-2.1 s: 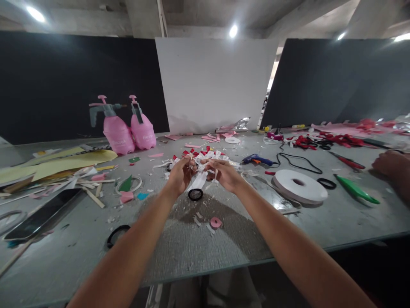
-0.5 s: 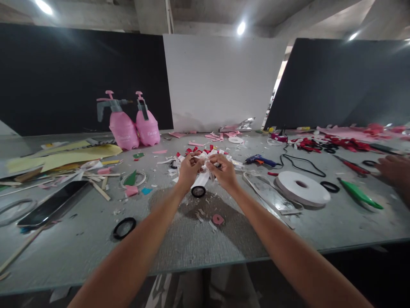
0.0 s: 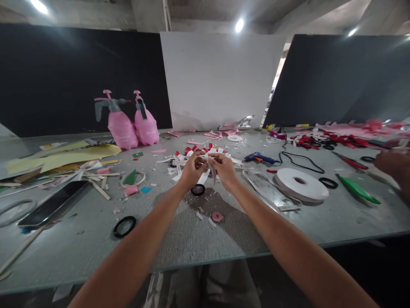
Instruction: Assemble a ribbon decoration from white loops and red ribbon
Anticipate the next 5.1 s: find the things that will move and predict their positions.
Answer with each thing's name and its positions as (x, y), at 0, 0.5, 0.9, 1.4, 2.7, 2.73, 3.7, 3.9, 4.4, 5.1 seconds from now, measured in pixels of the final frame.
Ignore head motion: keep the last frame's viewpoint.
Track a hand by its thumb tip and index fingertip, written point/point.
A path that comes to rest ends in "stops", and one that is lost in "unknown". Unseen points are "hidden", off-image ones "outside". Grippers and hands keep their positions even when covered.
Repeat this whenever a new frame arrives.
left hand: (209, 165)/(207, 154) (210, 167)/(207, 158) (208, 167)/(204, 157) (205, 161)/(204, 158) (199, 159)/(198, 163) (199, 159)/(199, 163) (204, 161)/(200, 165) (202, 158)/(197, 164) (208, 165)/(204, 167) (203, 159)/(200, 165)
right hand: (209, 158)/(210, 159) (206, 163)/(208, 166) (207, 169)/(207, 170) (209, 164)/(210, 166) (207, 162)/(207, 159) (206, 164)/(207, 158) (204, 165)/(206, 169) (204, 166)/(207, 170) (209, 159)/(212, 166) (205, 163)/(206, 166)

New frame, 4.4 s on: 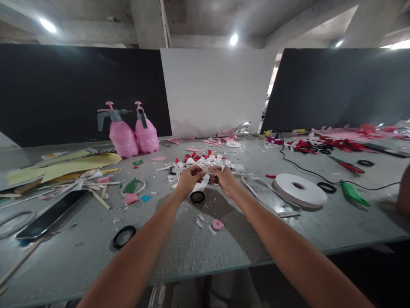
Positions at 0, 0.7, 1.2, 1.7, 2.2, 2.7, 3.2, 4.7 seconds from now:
right hand: (209, 166)/(212, 173) (204, 170)/(205, 173) (206, 169)/(207, 168) (206, 171)/(206, 172) (204, 171)/(203, 170) (209, 165)/(211, 168) (209, 164)/(211, 173) (210, 165)/(211, 173)

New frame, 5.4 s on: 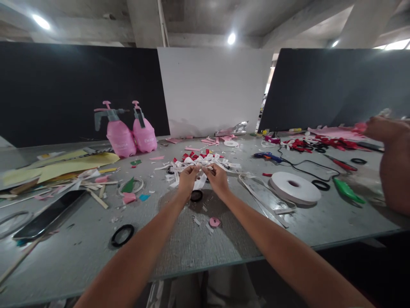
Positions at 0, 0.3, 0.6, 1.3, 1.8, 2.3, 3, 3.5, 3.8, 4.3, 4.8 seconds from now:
white printed ribbon: (202, 169) (202, 169) (204, 169) (208, 168) (210, 168) (208, 168) (203, 169) (203, 169) (202, 170) (199, 172) (200, 173)
left hand: (200, 165)/(200, 171) (201, 166)/(201, 167) (204, 168)/(203, 163) (205, 174)/(208, 165) (207, 177)/(210, 166) (207, 173)/(210, 166) (204, 169)/(202, 166) (204, 170)/(202, 174) (201, 167)/(199, 173) (199, 168)/(198, 172) (200, 167)/(198, 169)
right hand: (203, 168)/(206, 173) (203, 168)/(205, 172) (207, 165)/(206, 171) (210, 165)/(211, 171) (211, 164)/(215, 172) (210, 165)/(213, 173) (206, 166)/(207, 173) (205, 166)/(207, 173) (202, 170)/(203, 173) (201, 171)/(203, 175) (204, 170)/(205, 170)

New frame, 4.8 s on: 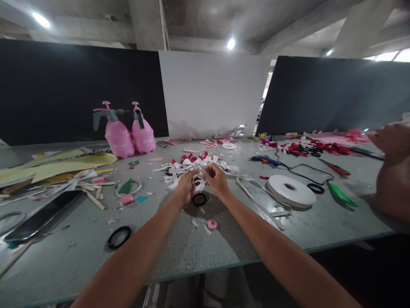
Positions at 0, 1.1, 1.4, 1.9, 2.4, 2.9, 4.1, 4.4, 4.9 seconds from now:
white printed ribbon: (199, 175) (196, 175) (195, 176) (199, 171) (201, 171) (207, 157) (215, 191) (216, 192) (212, 194)
left hand: (199, 169)/(197, 171) (194, 166)/(196, 166) (195, 165)/(196, 168) (200, 170)/(200, 170) (202, 171)/(200, 172) (210, 164)/(210, 158) (214, 198)/(211, 178) (216, 199)/(213, 175) (217, 206)/(209, 178)
right hand: (204, 172)/(204, 172) (198, 183)/(193, 169) (197, 185)/(193, 171) (201, 174)/(198, 165) (203, 170)/(201, 167) (217, 164)/(212, 153) (225, 196)/(216, 181) (229, 199)/(219, 181) (218, 207)/(208, 192)

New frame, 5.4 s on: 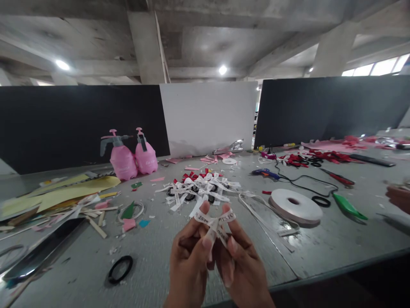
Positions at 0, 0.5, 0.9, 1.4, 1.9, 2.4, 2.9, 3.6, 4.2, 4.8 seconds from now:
white printed ribbon: (213, 223) (215, 227) (217, 227) (214, 223) (218, 223) (224, 224) (223, 226) stops
left hand: (209, 234)/(206, 207) (207, 243)/(209, 213) (207, 245)/(211, 215) (214, 229)/(209, 211) (218, 225)/(213, 209) (222, 233)/(216, 210) (220, 234)/(215, 209) (225, 233)/(218, 210) (227, 241)/(217, 215) (220, 236)/(212, 208)
right hand: (229, 237)/(216, 213) (234, 231)/(218, 212) (234, 231)/(219, 213) (227, 235)/(219, 219) (231, 229)/(227, 217) (240, 236)/(232, 213) (238, 235)/(230, 215) (243, 241)/(233, 212) (233, 245)/(227, 222) (240, 238)/(228, 215)

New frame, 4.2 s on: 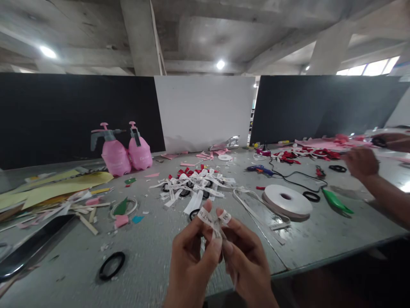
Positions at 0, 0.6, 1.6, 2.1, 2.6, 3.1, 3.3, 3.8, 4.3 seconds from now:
white printed ribbon: (215, 223) (216, 223) (212, 224) (216, 218) (213, 220) (206, 221) (204, 221) (213, 219) (202, 206)
left hand: (220, 237)/(210, 210) (213, 232)/(205, 204) (211, 218)/(202, 203) (216, 223)/(211, 205) (213, 225)/(209, 206) (205, 218)/(197, 203) (204, 220)/(196, 205) (216, 220)/(211, 206) (203, 211)/(198, 197)
right hand: (225, 241)/(220, 218) (232, 233)/(221, 211) (218, 241)/(210, 227) (222, 224)/(217, 213) (220, 230)/(216, 215) (213, 242)/(207, 222) (216, 236)/(208, 226) (222, 227)/(217, 224) (219, 227)/(216, 213)

